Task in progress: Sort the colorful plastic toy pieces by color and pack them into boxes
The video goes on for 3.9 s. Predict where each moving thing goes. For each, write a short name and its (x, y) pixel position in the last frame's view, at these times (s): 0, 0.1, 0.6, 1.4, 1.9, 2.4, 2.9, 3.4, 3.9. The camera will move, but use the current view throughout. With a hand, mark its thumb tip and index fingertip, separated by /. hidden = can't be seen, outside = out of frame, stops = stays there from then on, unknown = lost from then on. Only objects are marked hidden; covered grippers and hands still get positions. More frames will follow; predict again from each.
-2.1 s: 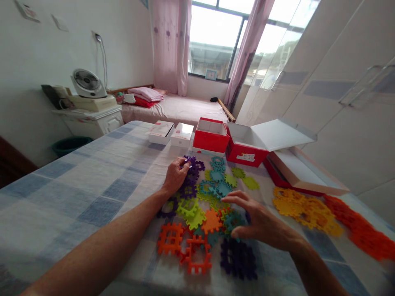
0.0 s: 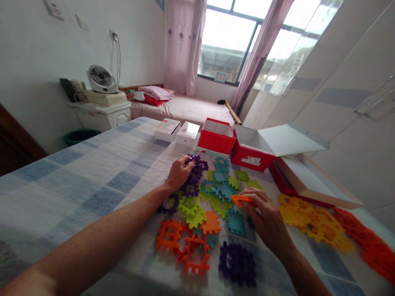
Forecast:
bunch of orange toy pieces: (241, 199) (237, 206) (211, 221) (199, 255) (197, 254) (168, 247) (195, 232) (182, 249) (193, 248)
right hand: (244, 202)/(239, 202) (238, 205)/(235, 211) (214, 226)/(215, 227) (209, 267)/(191, 242) (196, 258)/(195, 261) (171, 255)/(170, 249) (197, 238)/(187, 216) (191, 257)/(178, 242) (195, 252)/(191, 242)

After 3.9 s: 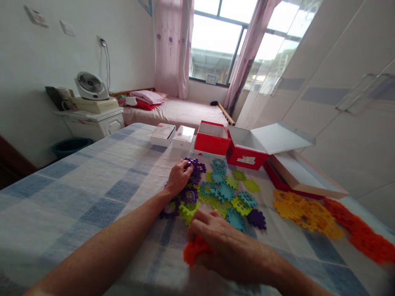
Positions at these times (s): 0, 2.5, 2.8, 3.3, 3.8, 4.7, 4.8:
bunch of purple toy pieces: (196, 171) (196, 171) (196, 171) (196, 171) (187, 167) stops
left hand: (192, 165)/(194, 168) (200, 160)/(206, 164) (172, 142)/(183, 146) (178, 163)/(181, 165) (180, 166)/(184, 168) (179, 162)/(182, 162) (179, 161)/(182, 162)
right hand: (199, 254)/(195, 244) (317, 189)/(318, 179) (232, 188)/(227, 175) (206, 186)/(205, 175) (194, 173)/(198, 168) (188, 161)/(190, 158) (187, 163)/(189, 159)

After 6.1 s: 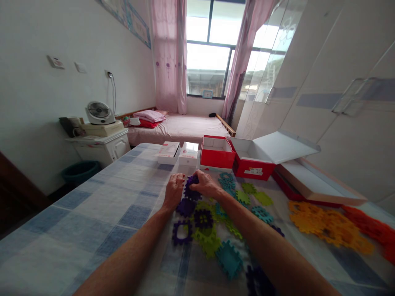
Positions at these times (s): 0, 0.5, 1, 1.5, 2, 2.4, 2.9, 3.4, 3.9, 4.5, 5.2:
bunch of purple toy pieces: (192, 188) (192, 190) (193, 184) (191, 183) (378, 265) (388, 283) outside stops
solid purple square piece: (278, 231) (278, 231) (278, 231) (278, 231) (278, 231) (278, 231) (278, 231) (296, 267) (266, 289) (318, 278) hidden
stack of purple lattice pieces: (259, 281) (259, 281) (259, 281) (259, 281) (259, 281) (259, 281) (259, 281) (259, 281) (258, 295) (308, 280) hidden
left hand: (181, 174)/(186, 176) (185, 176)/(188, 180) (184, 175)/(189, 179) (183, 172)/(189, 172) (187, 173)/(193, 179) (187, 174)/(193, 181) stops
right hand: (192, 186)/(192, 179) (192, 191)/(194, 185) (192, 187)/(193, 178) (193, 184)/(193, 173) (378, 252)/(378, 242) outside (291, 247)/(288, 233) (291, 277)/(295, 260) outside/(260, 274) (307, 282)/(315, 264) (326, 281)/(323, 253)

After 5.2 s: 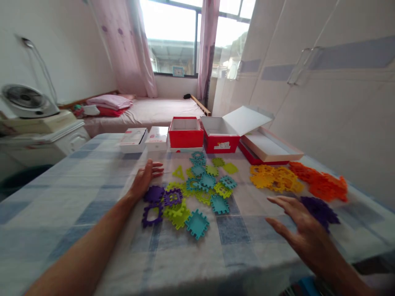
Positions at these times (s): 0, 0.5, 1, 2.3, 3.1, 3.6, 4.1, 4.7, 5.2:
bunch of purple toy pieces: (319, 210) (319, 210) (319, 210) (319, 210) (319, 210) (319, 210) (319, 210) (311, 218) (314, 217)
small bunch of purple square pieces: (159, 202) (159, 202) (167, 181) (151, 193) (148, 217) (245, 194) (345, 214) hidden hidden
left hand: (153, 160)/(162, 166) (152, 160)/(163, 165) (145, 157)/(161, 164) (133, 156)/(154, 162) (137, 156)/(155, 163) (162, 167)/(166, 171) (168, 161)/(168, 162) (167, 164)/(169, 164) (166, 164)/(169, 165)
right hand: (268, 218)/(268, 199) (172, 209)/(168, 193) (169, 173)/(167, 176) (147, 199)/(147, 189) (146, 226)/(138, 214) (244, 195)/(244, 184) (355, 208)/(354, 202) (351, 206)/(342, 201) (302, 221)/(341, 204)

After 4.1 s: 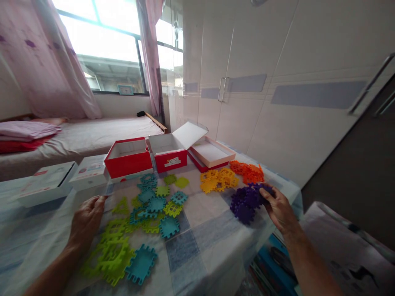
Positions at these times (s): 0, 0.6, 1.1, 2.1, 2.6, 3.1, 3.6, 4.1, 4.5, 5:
right hand: (261, 188)/(262, 183) (262, 186)/(260, 183) (239, 211)/(258, 187) (257, 192)/(261, 184) (250, 178)/(254, 168) (250, 170)/(257, 163) (181, 185)/(179, 179) (162, 194)/(156, 186) (174, 183)/(171, 180) (153, 213)/(145, 202)

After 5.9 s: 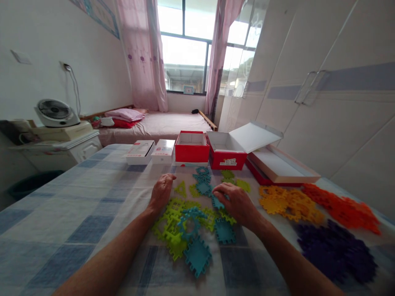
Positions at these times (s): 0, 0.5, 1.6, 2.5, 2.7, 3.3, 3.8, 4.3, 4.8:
bunch of lime green lattice pieces: (227, 215) (228, 216) (208, 217) (230, 184) stops
small lime green toy pieces: (180, 189) (180, 189) (180, 189) (180, 189) (180, 189) (196, 192) (178, 187) (174, 186) (187, 188)
right hand: (215, 195)/(211, 196) (237, 223)/(227, 212) (211, 223)/(209, 214) (217, 188)/(210, 175) (201, 197)/(189, 185) (193, 191)/(193, 186) (178, 193)/(173, 184) (174, 190)/(166, 186) (184, 189)/(183, 190)

